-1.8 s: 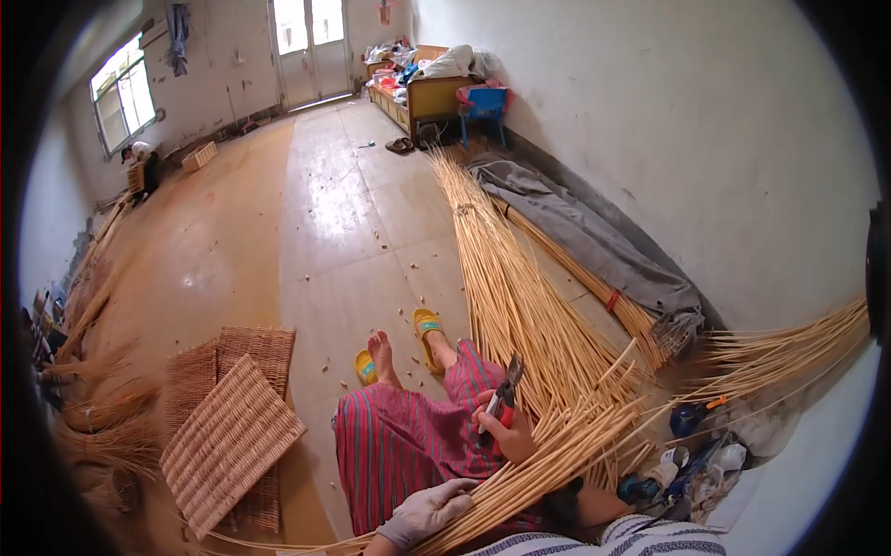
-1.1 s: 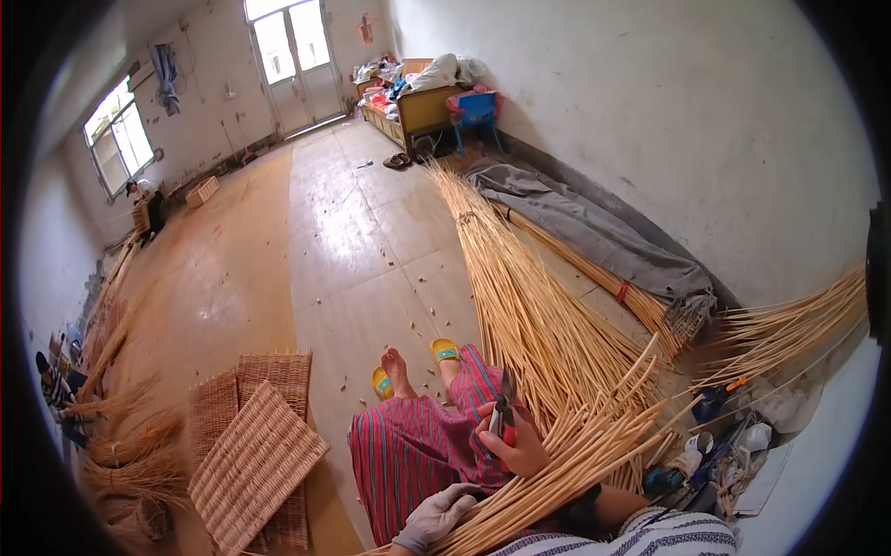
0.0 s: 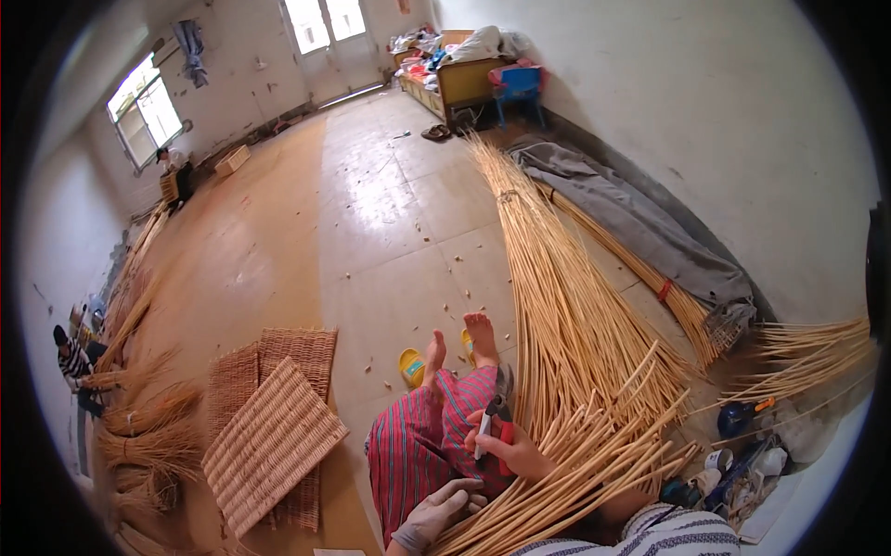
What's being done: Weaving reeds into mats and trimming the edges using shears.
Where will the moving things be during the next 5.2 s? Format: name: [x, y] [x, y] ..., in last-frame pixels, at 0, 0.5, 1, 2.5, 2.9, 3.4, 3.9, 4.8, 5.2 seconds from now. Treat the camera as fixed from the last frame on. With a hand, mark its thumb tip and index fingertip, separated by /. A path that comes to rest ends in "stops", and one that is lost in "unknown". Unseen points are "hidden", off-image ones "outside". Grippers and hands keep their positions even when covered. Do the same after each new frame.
red-handled pruning shears: [497, 413] [517, 413] [497, 427] [504, 415] [506, 416] [507, 412] stops
bundle of long loose reeds: [522, 509] [516, 521] [528, 524] [521, 516] [530, 507] [531, 502] [540, 494] stops
left hand: [462, 493]/[477, 486] [480, 504]/[489, 488] [524, 537]/[518, 508] [524, 527]/[526, 500] [524, 521]/[524, 497] [529, 519]/[527, 506] stops
right hand: [478, 438]/[472, 423] [492, 439]/[487, 420] [478, 449]/[476, 425] [489, 443]/[483, 422] [490, 441]/[484, 419] stops

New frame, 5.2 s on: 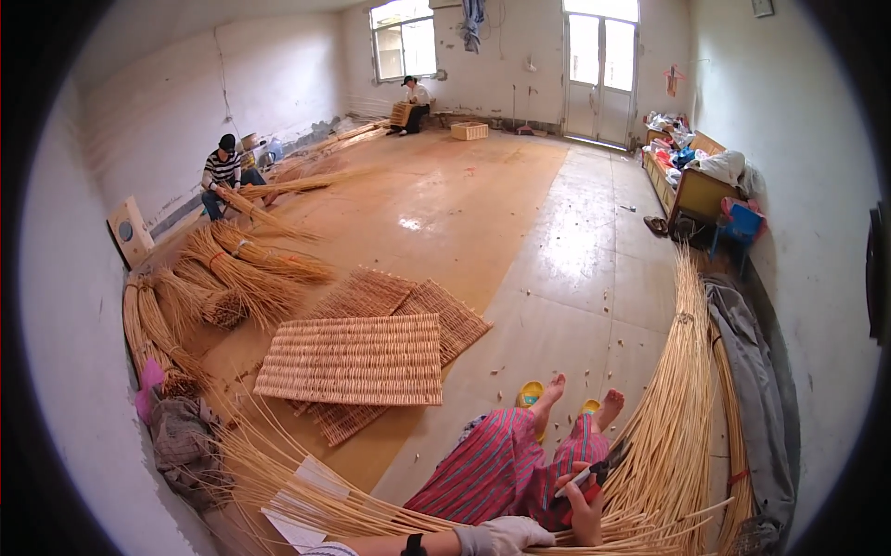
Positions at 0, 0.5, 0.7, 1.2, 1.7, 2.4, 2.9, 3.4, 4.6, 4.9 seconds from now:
red-handled pruning shears: [597, 471] [597, 470] [595, 471] [591, 470] [633, 456] [644, 447] [637, 442] [615, 443] [646, 447] [688, 442]
bundle of long loose reeds: [565, 543] [561, 550] [560, 548] [545, 545] [510, 542] [510, 539] [511, 540] [509, 540] [516, 540] [527, 543]
left hand: outside/[544, 551] outside/[548, 550] outside/[543, 551] [544, 530]/[547, 524] [524, 469]/[523, 480] [519, 478]/[516, 491] [519, 485]/[521, 494] [514, 487]/[523, 491] [523, 497]/[525, 504] [528, 510]/[528, 520]
right hand: [570, 485]/[577, 468] [570, 484]/[577, 467] [568, 485]/[575, 467] [568, 478]/[576, 465] [602, 461]/[615, 456] [620, 449]/[623, 450] [612, 450]/[631, 442] [593, 454]/[614, 444] [618, 449]/[636, 442] [669, 442]/[687, 442]

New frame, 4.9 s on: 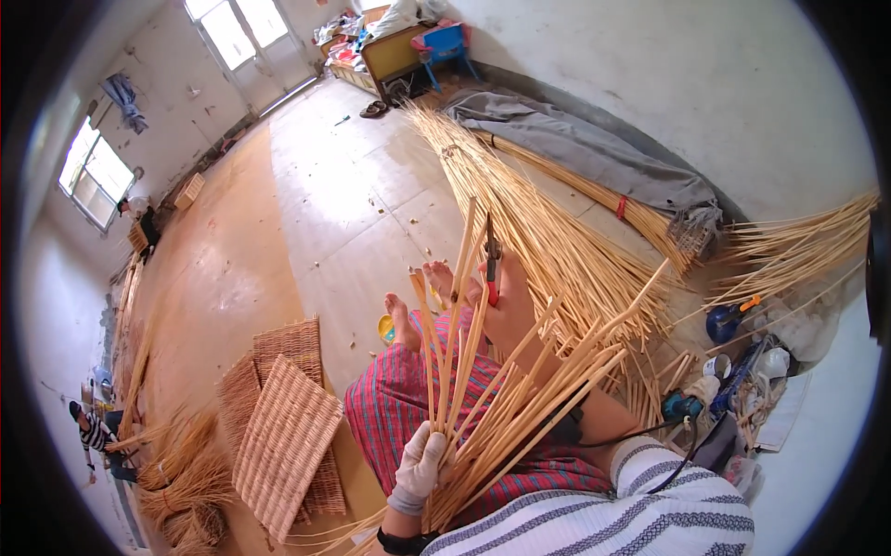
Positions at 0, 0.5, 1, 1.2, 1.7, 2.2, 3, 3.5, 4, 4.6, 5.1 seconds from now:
red-handled pruning shears: [491, 259] [480, 325] [463, 337] [457, 330] [438, 321] [443, 300] [450, 300] [475, 305] [438, 385] [451, 360] [447, 368]
bundle of long loose reeds: [473, 453] [482, 452] [482, 458] [482, 458] [475, 462] [473, 465] [483, 441] [476, 445] [473, 466] [512, 432] [514, 440]
left hand: [437, 434]/[451, 437] [436, 437]/[451, 433] [434, 438]/[442, 437] [433, 439]/[442, 440] [426, 438]/[437, 431] [422, 433]/[436, 434] [448, 443]/[460, 441] [427, 434]/[451, 435] [442, 423]/[420, 404] [512, 470]/[499, 429] [516, 475]/[504, 437]
right hand: [471, 279]/[491, 259] [467, 335]/[471, 328] [445, 364]/[452, 337] [439, 362]/[447, 324] [433, 357]/[443, 310] [438, 345]/[441, 312] [446, 319]/[459, 293] [464, 335]/[477, 326] [430, 418]/[431, 411] [440, 384]/[441, 377] [440, 396]/[441, 386]

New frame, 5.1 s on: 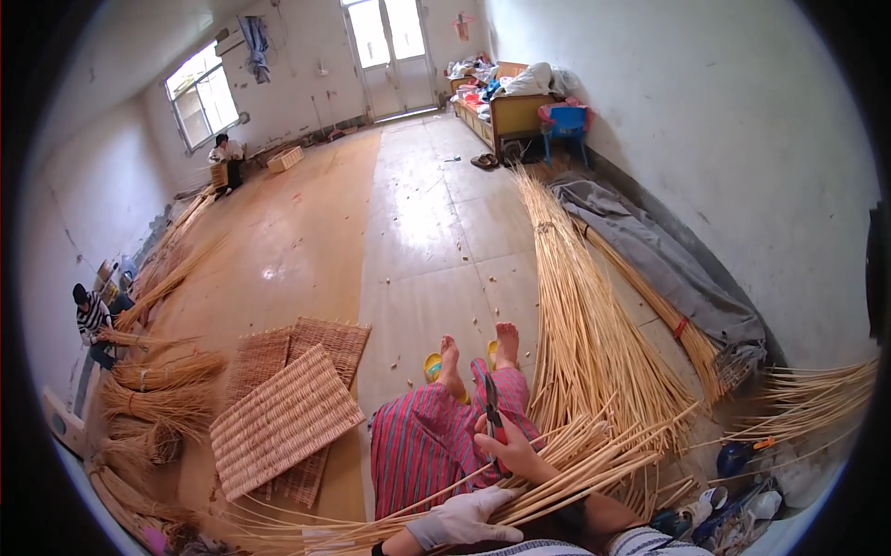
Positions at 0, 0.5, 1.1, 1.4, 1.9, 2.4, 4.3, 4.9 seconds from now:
red-handled pruning shears: [493, 417] [507, 387] [510, 366] [528, 361] [553, 330] [530, 355] [515, 372] [514, 410]
bundle of long loose reeds: [529, 498] [488, 488] [476, 489] [479, 488] [481, 488] [479, 494] [483, 492] [492, 491]
left hand: [519, 528]/[519, 493] [465, 462]/[466, 457] [450, 442]/[454, 452] [446, 441]/[456, 456] [451, 445]/[459, 459] [449, 445]/[452, 461] [450, 459]/[463, 480] [476, 472]/[464, 446]
right hand: [476, 439]/[480, 430] [482, 417]/[486, 413] [494, 387]/[514, 353] [505, 379]/[518, 363] [538, 347]/[560, 319] [517, 374]/[538, 350] [498, 393]/[515, 379] [495, 433]/[493, 424]

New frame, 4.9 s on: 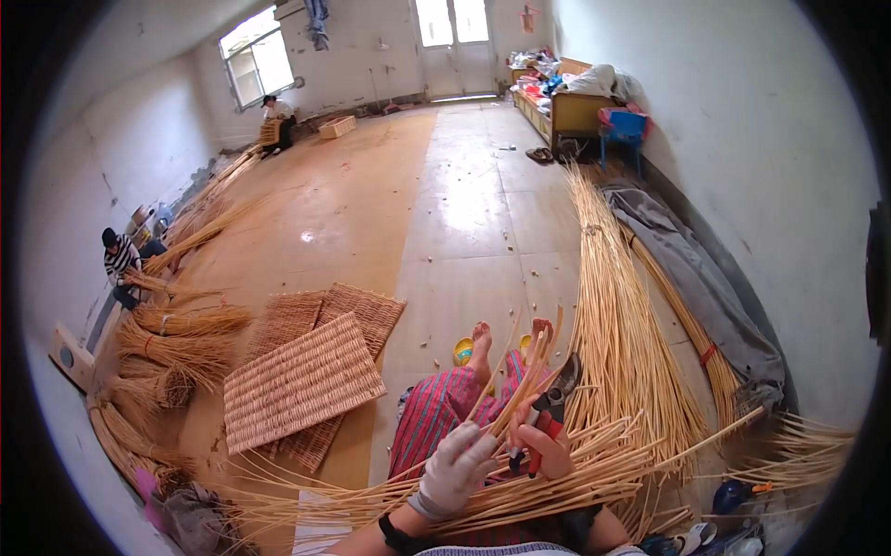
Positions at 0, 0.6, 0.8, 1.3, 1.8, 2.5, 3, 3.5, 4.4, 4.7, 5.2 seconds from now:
red-handled pruning shears: [547, 407] [519, 407] [519, 403] [512, 400] [562, 371] [574, 346] [577, 351] [556, 372] [537, 384] [538, 383] [541, 372]
bundle of long loose reeds: [508, 485] [523, 493] [525, 490] [510, 490] [490, 472] [497, 470] stops
left hand: [495, 463]/[490, 436] [518, 491]/[522, 471] [524, 498]/[526, 475] [514, 476]/[517, 462] [474, 418]/[486, 428] [483, 426]/[483, 434] [481, 428]/[489, 442] [483, 431]/[495, 444] [483, 443]/[480, 418] stops
right hand: [524, 427]/[523, 418] [501, 424]/[499, 417] [504, 423]/[504, 416] [500, 420]/[501, 415] [534, 381]/[554, 364] [549, 367]/[573, 343] [548, 370]/[569, 359] [535, 380]/[559, 355] [520, 403]/[553, 364] [522, 404]/[556, 362] [532, 381]/[542, 371]

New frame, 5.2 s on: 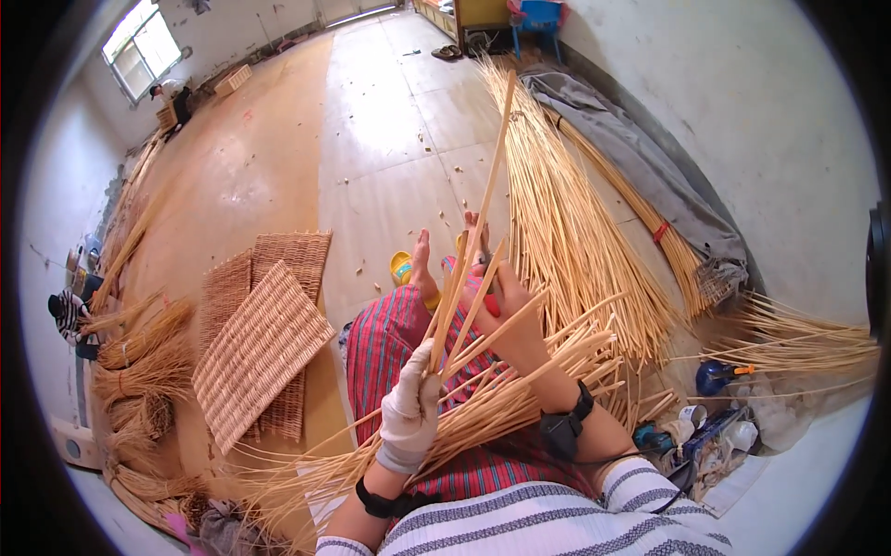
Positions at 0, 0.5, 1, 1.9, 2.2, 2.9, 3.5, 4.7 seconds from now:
red-handled pruning shears: [482, 278] [477, 282] [589, 182] [534, 232] [586, 278] [523, 284] [691, 324] hidden
bundle of long loose reeds: [466, 410] [470, 410] [493, 396] [475, 408] [505, 393] [488, 393] [458, 407] [487, 391]
left hand: [434, 379]/[426, 345] [438, 380]/[428, 347] [453, 393]/[454, 361] [438, 368]/[438, 343] [438, 347]/[440, 333] [464, 371]/[463, 354] [579, 502]/[580, 488] [453, 458]/[420, 387]
right hand: [475, 292]/[483, 277] [461, 305]/[478, 266] [566, 188]/[550, 177] [510, 248]/[511, 256] [559, 269]/[548, 280] [502, 285]/[495, 292] [692, 302]/[683, 303] [549, 427]/[549, 420]

